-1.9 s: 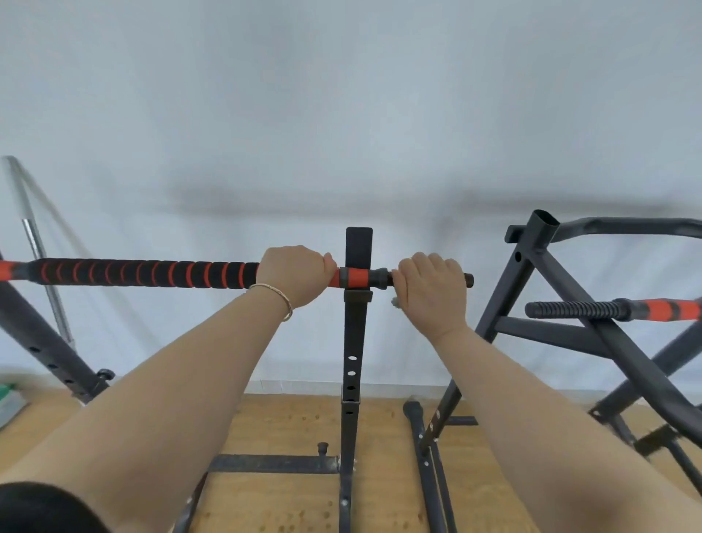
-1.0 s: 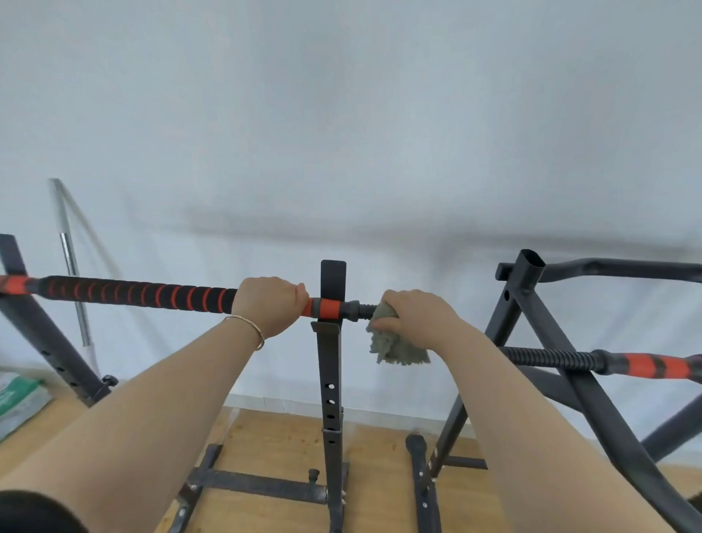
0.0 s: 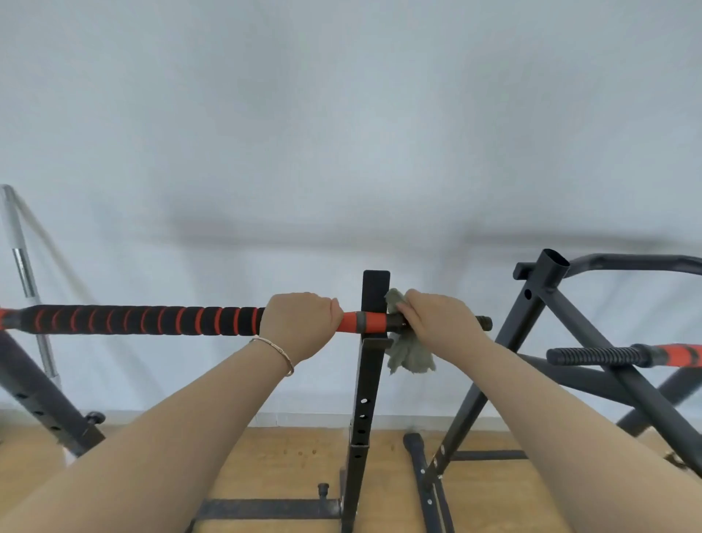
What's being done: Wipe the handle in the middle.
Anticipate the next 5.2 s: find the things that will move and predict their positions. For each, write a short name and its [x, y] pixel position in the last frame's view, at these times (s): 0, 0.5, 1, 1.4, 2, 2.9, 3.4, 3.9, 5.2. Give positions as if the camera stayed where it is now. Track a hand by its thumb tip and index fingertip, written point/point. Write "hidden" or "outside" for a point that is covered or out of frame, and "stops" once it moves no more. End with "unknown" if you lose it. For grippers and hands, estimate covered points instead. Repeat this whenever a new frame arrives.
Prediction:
green cleaning cloth: [406, 339] [389, 338] [390, 317] [346, 290] [368, 313] [364, 282] [347, 293] [328, 316] [305, 296]
black and red barbell bar: [170, 320] [172, 319] [172, 300] [165, 295] [167, 303] [169, 293] [171, 296] [169, 301] [173, 317]
left hand: [313, 314]/[318, 317] [313, 311]/[309, 305] [305, 285]/[298, 282] [302, 274]/[293, 269] [302, 288]/[292, 283] [348, 273]/[332, 278] [362, 297]/[354, 271] [357, 310]/[331, 301] [304, 279]/[312, 272]
right hand: [401, 299]/[418, 313] [375, 319]/[383, 309] [353, 301]/[385, 300] [327, 280]/[349, 272] [336, 272]/[368, 298] [381, 270]/[404, 277] [375, 270]/[397, 283] [378, 281]/[399, 292] [340, 298]/[340, 275]

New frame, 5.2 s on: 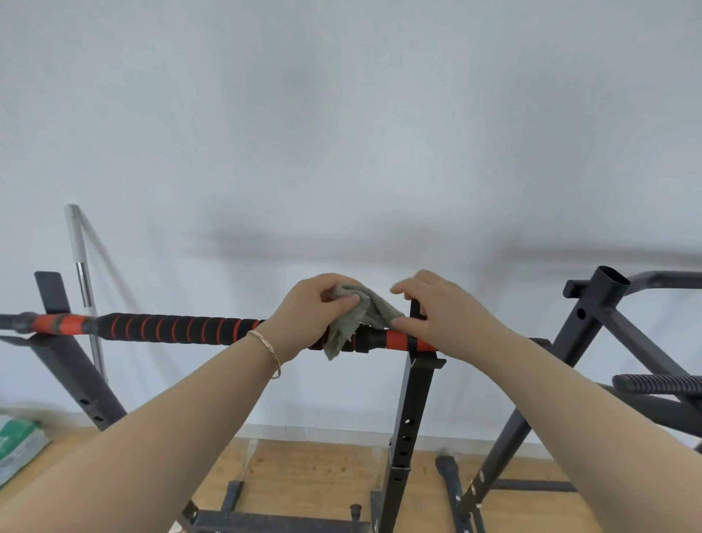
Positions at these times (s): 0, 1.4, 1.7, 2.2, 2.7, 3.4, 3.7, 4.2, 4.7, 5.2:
green cleaning cloth: [355, 313] [291, 330] [288, 355] [246, 351] [260, 322] [326, 337] [331, 341] [324, 335] [307, 347] [314, 351]
black and red barbell bar: [228, 331] [228, 331] [228, 331] [228, 331] [228, 331] [239, 332] [241, 332] [245, 333] [244, 332] [238, 336]
left hand: [355, 296]/[362, 290] [258, 296]/[259, 310] [254, 292]/[258, 303] [259, 291]/[261, 285] [237, 272]/[233, 265] [338, 353]/[325, 322] [341, 347]/[314, 332] [325, 333]/[311, 330] [325, 345]/[298, 327] [314, 318]/[284, 337]
right hand: [391, 316]/[389, 293] [342, 288]/[354, 316] [308, 328]/[307, 310] [272, 343]/[285, 333] [311, 323]/[329, 319] [358, 345]/[361, 335] [357, 342]/[362, 342] [357, 340]/[357, 331] [359, 339]/[360, 336] [360, 331]/[372, 342]

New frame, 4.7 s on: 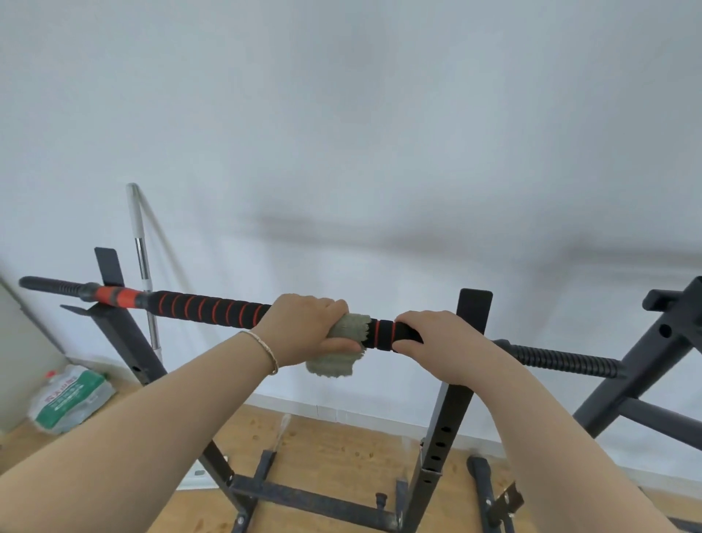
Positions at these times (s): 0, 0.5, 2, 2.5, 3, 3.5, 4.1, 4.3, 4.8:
green cleaning cloth: [341, 341] [348, 345] [332, 340] [318, 343] [320, 338] [314, 338] [316, 331] [308, 331] [333, 333]
black and red barbell bar: [280, 319] [271, 322] [259, 322] [260, 322] [259, 322] [253, 319] stops
left hand: [360, 341]/[334, 318] [350, 311]/[319, 328] [318, 308]/[312, 318] [314, 294]/[293, 323] [310, 298]/[291, 327] [298, 302]/[279, 325] [291, 302]/[290, 311] [307, 291]/[297, 304] [312, 286]/[285, 273]
right hand: [396, 337]/[397, 334] [398, 330]/[410, 343] [368, 323]/[370, 318] [363, 308]/[376, 339] [345, 306]/[381, 339] [340, 308]/[381, 342] [325, 334]/[339, 329] [343, 330]/[337, 328] [404, 281]/[405, 273]

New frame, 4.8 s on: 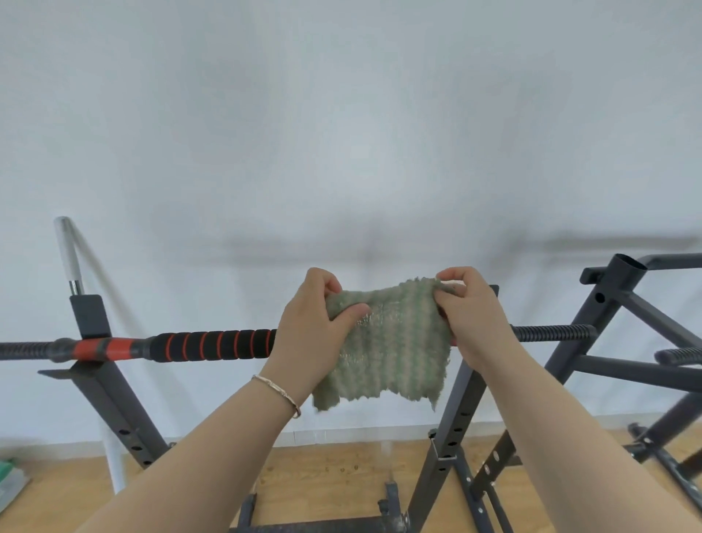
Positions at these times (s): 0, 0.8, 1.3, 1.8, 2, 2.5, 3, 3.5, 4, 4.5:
green cleaning cloth: [386, 343] [397, 343] [377, 350] [378, 351] [356, 350] [353, 354] [334, 356] [327, 358] [341, 347] [320, 358]
left hand: [364, 302]/[338, 292] [387, 324]/[379, 328] [344, 336]/[353, 319] [377, 336]/[370, 329] [355, 335]/[341, 330] [349, 337]/[338, 327] [317, 350]/[309, 344] [328, 339]/[309, 345] [334, 350]/[320, 341] [333, 318]/[299, 344]
right hand: [435, 286]/[435, 279] [436, 332]/[426, 329] [440, 346]/[431, 336] [410, 332]/[407, 330] [411, 341]/[413, 332] [394, 313]/[393, 318] [379, 320]/[395, 324] [372, 325]/[387, 337] [383, 324]/[381, 323] [374, 318]/[390, 336]

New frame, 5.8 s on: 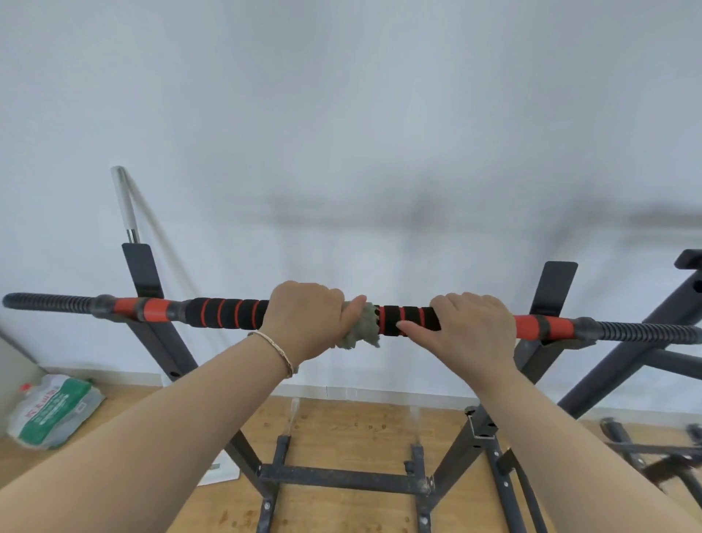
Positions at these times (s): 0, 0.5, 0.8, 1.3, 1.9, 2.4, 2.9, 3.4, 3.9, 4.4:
green cleaning cloth: [359, 327] [362, 320] [346, 323] [341, 323] [329, 319] [314, 315] [303, 314] [284, 308] [249, 304] [223, 322]
left hand: [362, 299]/[337, 306] [337, 300]/[321, 311] [333, 293]/[306, 315] [327, 291]/[304, 314] [313, 289]/[291, 314] [292, 284]/[276, 312] [289, 276]/[270, 305] [281, 265]/[271, 273] [220, 276]/[203, 247] [187, 295]/[162, 268]
right hand: [402, 318]/[447, 329] [403, 289]/[430, 316] [403, 298]/[428, 320] [376, 292]/[408, 313] [354, 287]/[390, 316] [353, 281]/[381, 306] [353, 301]/[383, 313] [307, 316]/[313, 315] [303, 262]/[302, 250] [284, 254]/[282, 244]

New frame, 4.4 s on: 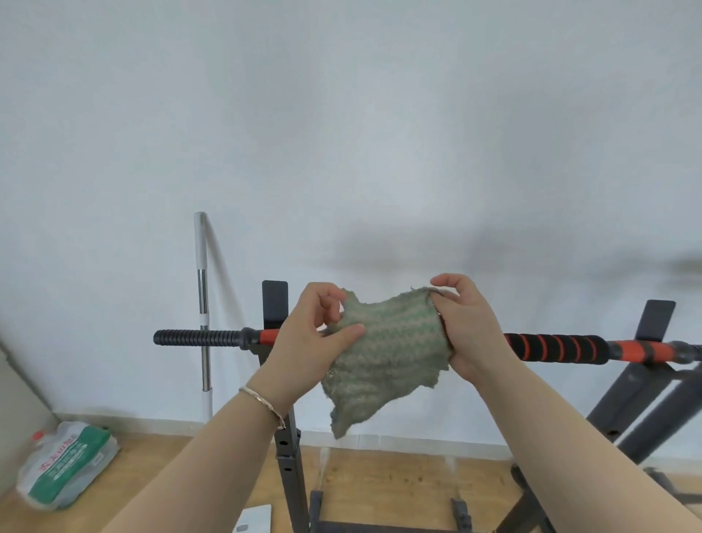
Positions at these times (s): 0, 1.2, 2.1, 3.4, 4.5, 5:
green cleaning cloth: [386, 352] [404, 355] [387, 359] [440, 334] [447, 342] [421, 357]
black and red barbell bar: [450, 343] [465, 345] [456, 345] [466, 344] [453, 348] [455, 346]
left hand: [359, 327]/[347, 302] [395, 316]/[380, 342] [372, 316]/[357, 342] [402, 299]/[391, 286] [338, 333]/[343, 327] [328, 335]/[333, 329]
right hand: [430, 292]/[428, 283] [440, 328]/[471, 341] [421, 315]/[443, 348] [478, 282]/[473, 280] [400, 342]/[430, 346] [400, 330]/[396, 320]

